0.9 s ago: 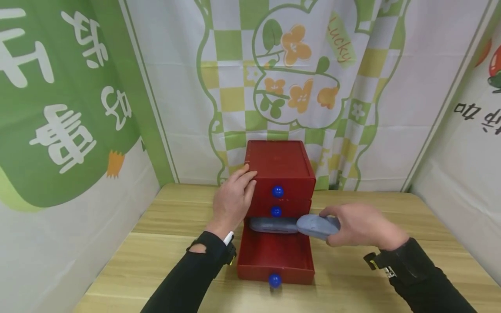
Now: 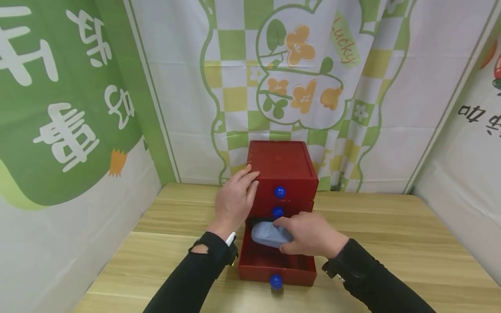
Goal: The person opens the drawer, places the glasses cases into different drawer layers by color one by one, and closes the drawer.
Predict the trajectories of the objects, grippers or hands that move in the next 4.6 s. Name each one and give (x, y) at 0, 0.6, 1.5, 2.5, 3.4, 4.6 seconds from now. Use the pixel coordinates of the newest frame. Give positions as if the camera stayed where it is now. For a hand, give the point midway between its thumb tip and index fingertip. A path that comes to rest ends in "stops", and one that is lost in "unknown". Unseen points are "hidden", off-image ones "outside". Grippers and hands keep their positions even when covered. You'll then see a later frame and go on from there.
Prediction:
right hand: (272, 234) (269, 238) (272, 240) (265, 241) (264, 270) (266, 282)

